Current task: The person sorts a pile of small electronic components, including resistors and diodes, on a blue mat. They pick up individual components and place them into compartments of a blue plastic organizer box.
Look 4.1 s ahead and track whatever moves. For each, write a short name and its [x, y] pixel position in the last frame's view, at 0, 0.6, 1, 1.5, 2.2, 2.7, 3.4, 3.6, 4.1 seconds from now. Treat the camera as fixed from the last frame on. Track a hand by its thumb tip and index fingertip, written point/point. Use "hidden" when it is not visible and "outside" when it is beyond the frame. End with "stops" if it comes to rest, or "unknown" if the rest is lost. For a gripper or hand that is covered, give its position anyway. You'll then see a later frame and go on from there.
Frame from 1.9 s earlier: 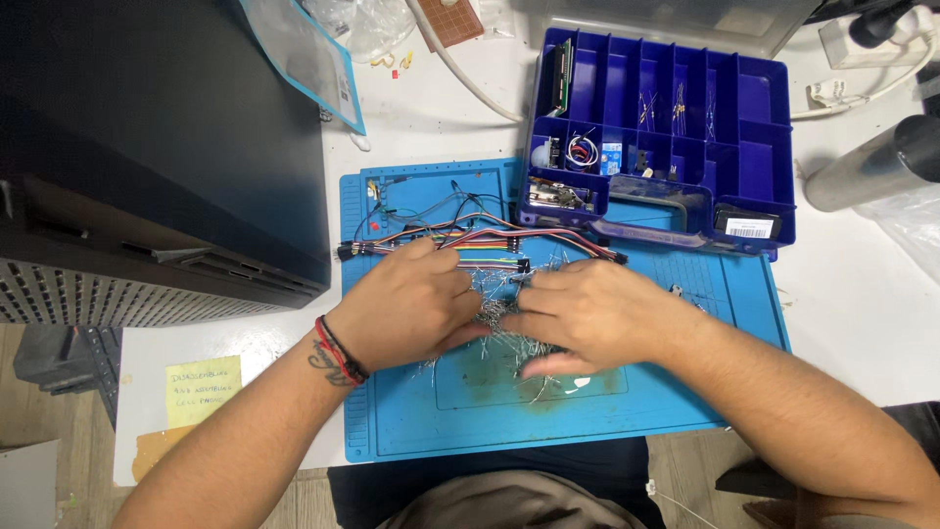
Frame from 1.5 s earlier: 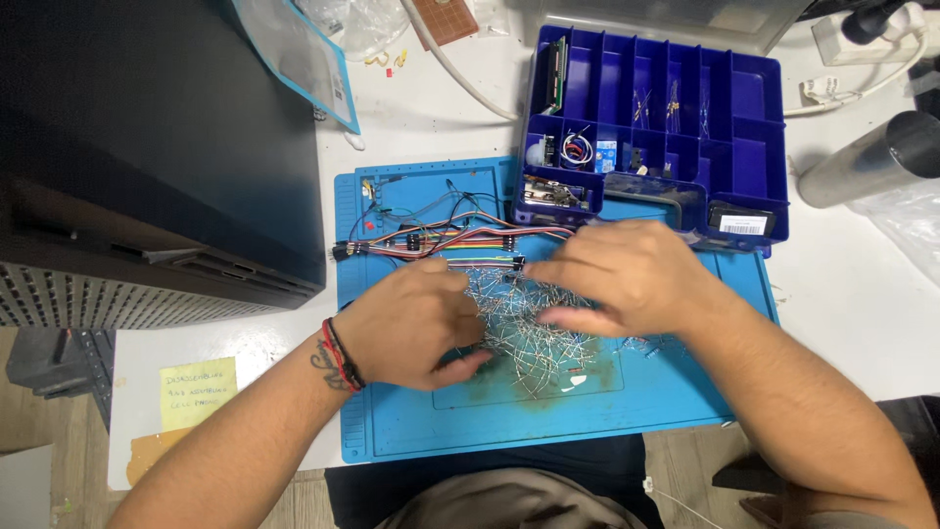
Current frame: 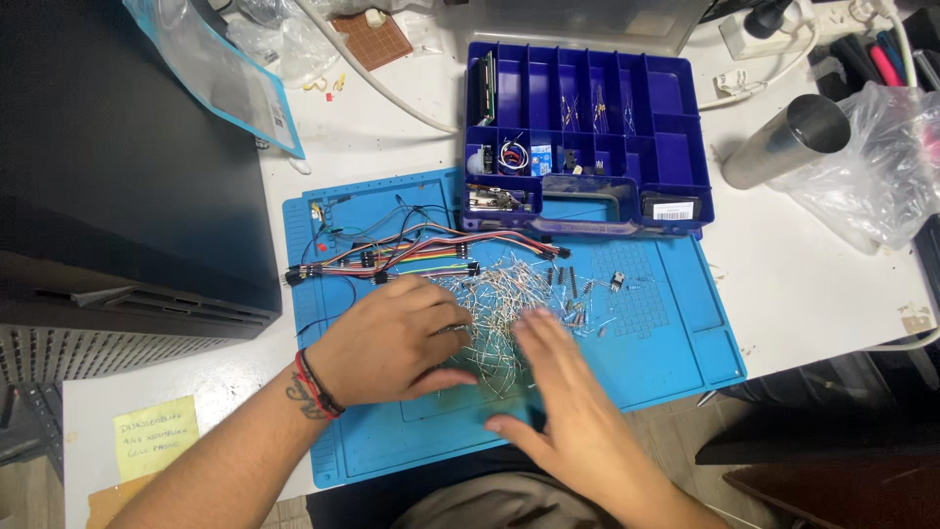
tiny black component: hidden hidden hidden hidden hidden hidden [511, 304] [513, 301] [575, 154]
left hand: [477, 389]/[461, 342] [481, 390]/[488, 325] [485, 412]/[508, 325] [492, 420]/[515, 325] [498, 424]/[522, 321] [491, 413]/[505, 321] [486, 414]/[492, 335] [485, 410]/[487, 334] [484, 407]/[486, 331]
right hand: [488, 423]/[514, 327] [554, 405]/[605, 320] [482, 418]/[511, 322] [560, 353]/[563, 321] [573, 352]/[574, 352] [528, 327]/[518, 302] [525, 301]/[533, 311] [525, 305]/[537, 308] [586, 150]/[588, 152]

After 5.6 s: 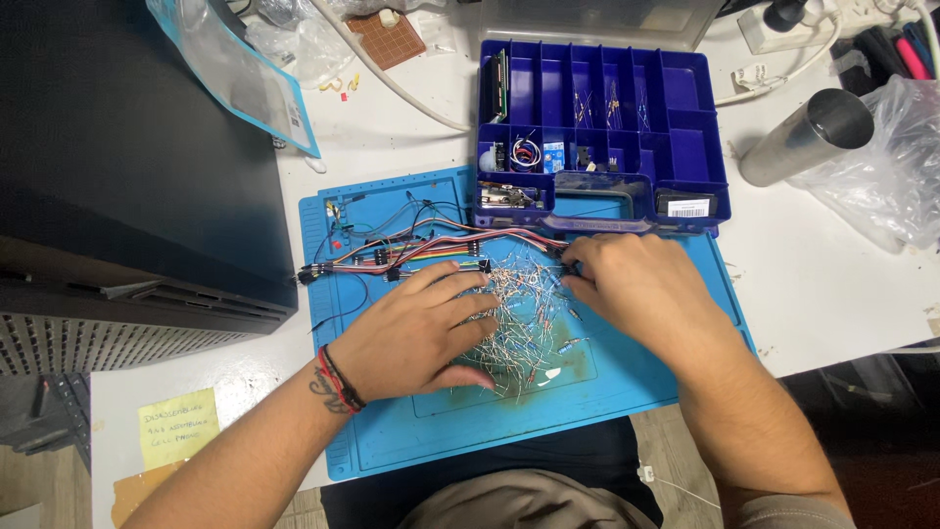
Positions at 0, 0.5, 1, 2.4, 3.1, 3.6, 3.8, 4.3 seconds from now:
long black pin header strip: [574, 269] [571, 269] [577, 243] [479, 297] [478, 295] [480, 291] stops
short black pin header strip: [566, 269] [564, 269] [571, 243] [474, 297] [474, 295] [474, 292] stops
left hand: [492, 391]/[490, 326] [494, 385]/[491, 323] [491, 375]/[491, 321] [467, 298]/[476, 282] [471, 300]/[477, 287] [468, 296]/[472, 281] [468, 295]/[471, 272] [471, 294]/[471, 282]
right hand: [579, 284]/[575, 259] [579, 282]/[570, 265] [594, 250]/[584, 234] [493, 304]/[479, 293] [490, 295]/[476, 293] [493, 292]/[481, 283] [492, 293]/[480, 275] [488, 293]/[490, 273]

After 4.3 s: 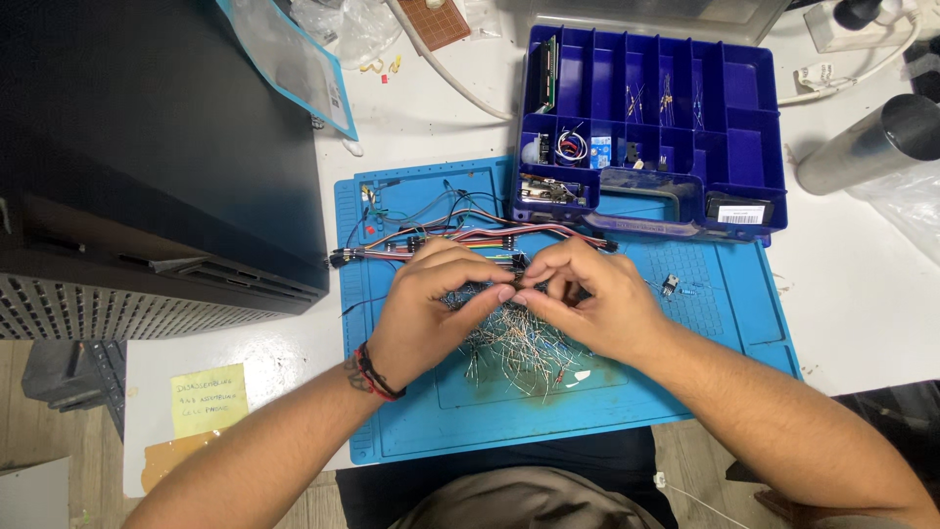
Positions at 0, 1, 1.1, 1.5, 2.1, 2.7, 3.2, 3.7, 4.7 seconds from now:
right hand: [524, 290]/[529, 270] [519, 295]/[512, 260] [517, 295]/[509, 261] [516, 296]/[512, 268] [514, 296]/[505, 275] [523, 285]/[524, 269] [520, 289]/[521, 275] [521, 286]/[517, 278] [521, 292]/[519, 286]

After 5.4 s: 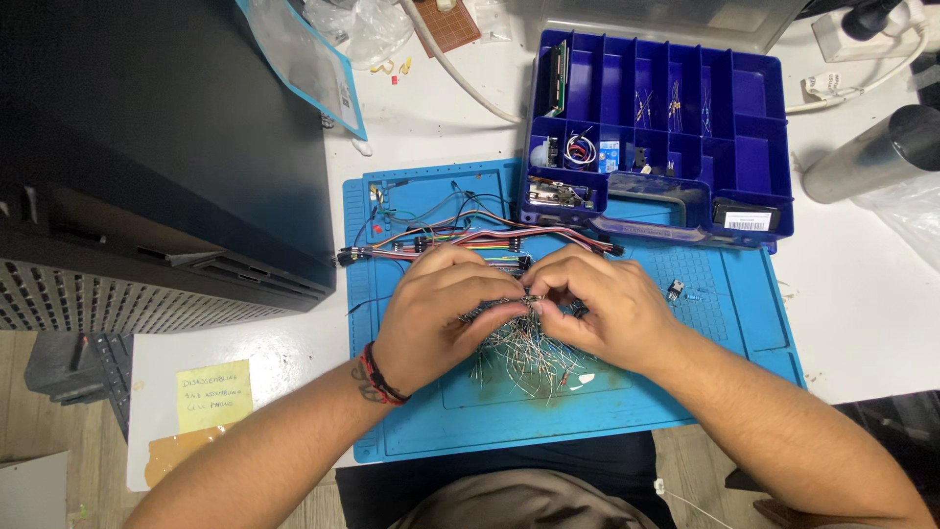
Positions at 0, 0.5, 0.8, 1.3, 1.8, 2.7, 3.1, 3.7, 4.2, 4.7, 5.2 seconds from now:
long black pin header strip: [530, 300] [525, 294] [533, 303] [531, 308] [537, 303] [540, 299] [532, 299] [524, 296] [531, 290] [535, 295] [558, 268]
short black pin header strip: [524, 300] [523, 303] [522, 305] [523, 304] [524, 303] [521, 296] [521, 294] [522, 292] [522, 290] [526, 297] [513, 284]
left hand: [522, 305]/[524, 293] [512, 297]/[521, 291] [510, 303]/[523, 298] [526, 315]/[532, 300] [514, 306]/[523, 300] [519, 303]/[524, 297] [519, 306]/[520, 300] [520, 307]/[520, 277] [522, 299]/[523, 283] [528, 309]/[527, 295] [516, 292]/[512, 277]
right hand: [532, 296]/[535, 293] [534, 291]/[528, 287] [531, 310]/[538, 285] [537, 300]/[540, 302] [535, 300]/[539, 294] [528, 298]/[523, 287] [524, 299]/[517, 288] [530, 299]/[519, 288] [535, 301]/[541, 269] [535, 300]/[538, 280] [570, 258]/[560, 261]

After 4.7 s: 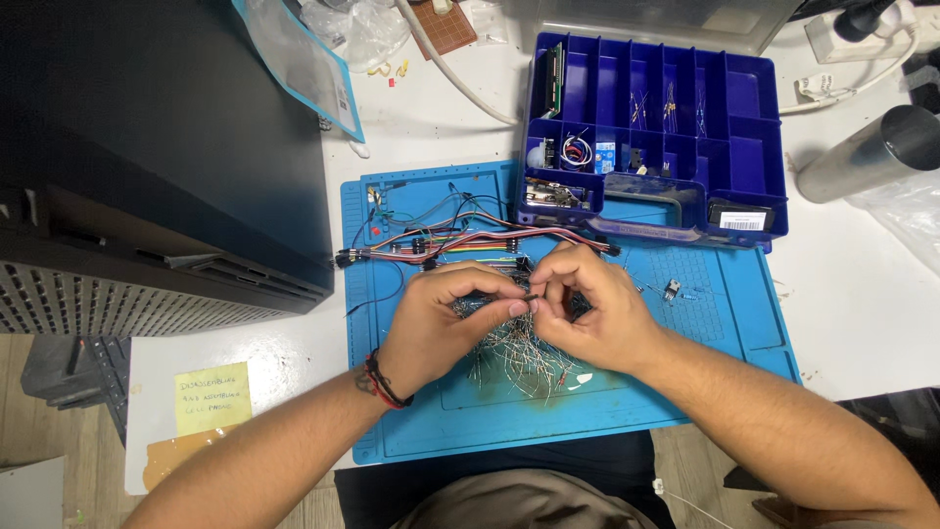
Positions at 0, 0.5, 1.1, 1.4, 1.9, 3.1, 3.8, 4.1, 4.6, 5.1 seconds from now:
long black pin header strip: [533, 295] [556, 269] [741, 134] [726, 149] hidden hidden hidden hidden hidden hidden
short black pin header strip: [524, 297] [512, 284] [514, 280] [513, 278] [512, 281] [521, 287] [520, 288] [520, 285] [521, 289] [611, 220]
left hand: [526, 309]/[525, 295] [514, 293]/[510, 277] [511, 293]/[509, 277] [512, 292]/[509, 275] [510, 291]/[506, 269] [511, 296]/[515, 276] [508, 290]/[516, 278] [505, 292]/[514, 282] [507, 290]/[516, 283] [508, 288]/[514, 275]
right hand: [533, 300]/[536, 280] [567, 258]/[557, 262] [752, 134]/[748, 128] [749, 142]/[734, 133] [613, 227]/[610, 208] [526, 286]/[524, 283] [528, 280]/[518, 283] [526, 279]/[518, 280] [529, 284]/[525, 290] [624, 209]/[630, 232]

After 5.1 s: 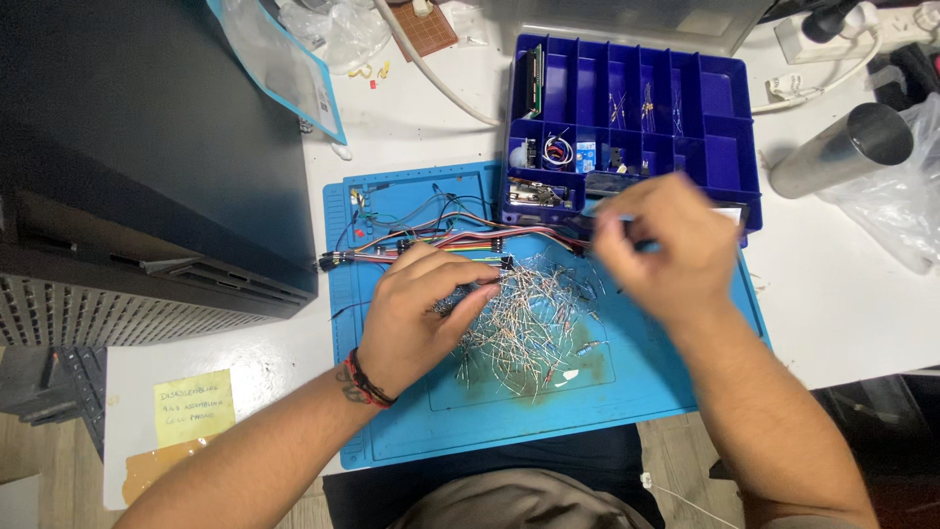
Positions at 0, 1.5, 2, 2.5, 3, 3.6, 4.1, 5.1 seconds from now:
short black pin header strip: [592, 217] [569, 241] hidden hidden hidden hidden hidden hidden
left hand: [493, 286]/[499, 274] [498, 299]/[506, 271] [500, 303]/[507, 276] [499, 303]/[505, 276] [500, 301]/[504, 274] [427, 276]/[472, 243] [430, 278]/[476, 259] [438, 281]/[485, 268]
right hand: [604, 206]/[611, 229] [574, 238]/[576, 245] [733, 141]/[727, 116] [721, 177]/[712, 120] [697, 162]/[704, 120] [575, 245]/[559, 238] [676, 295]/[665, 270] [623, 290]/[624, 287]

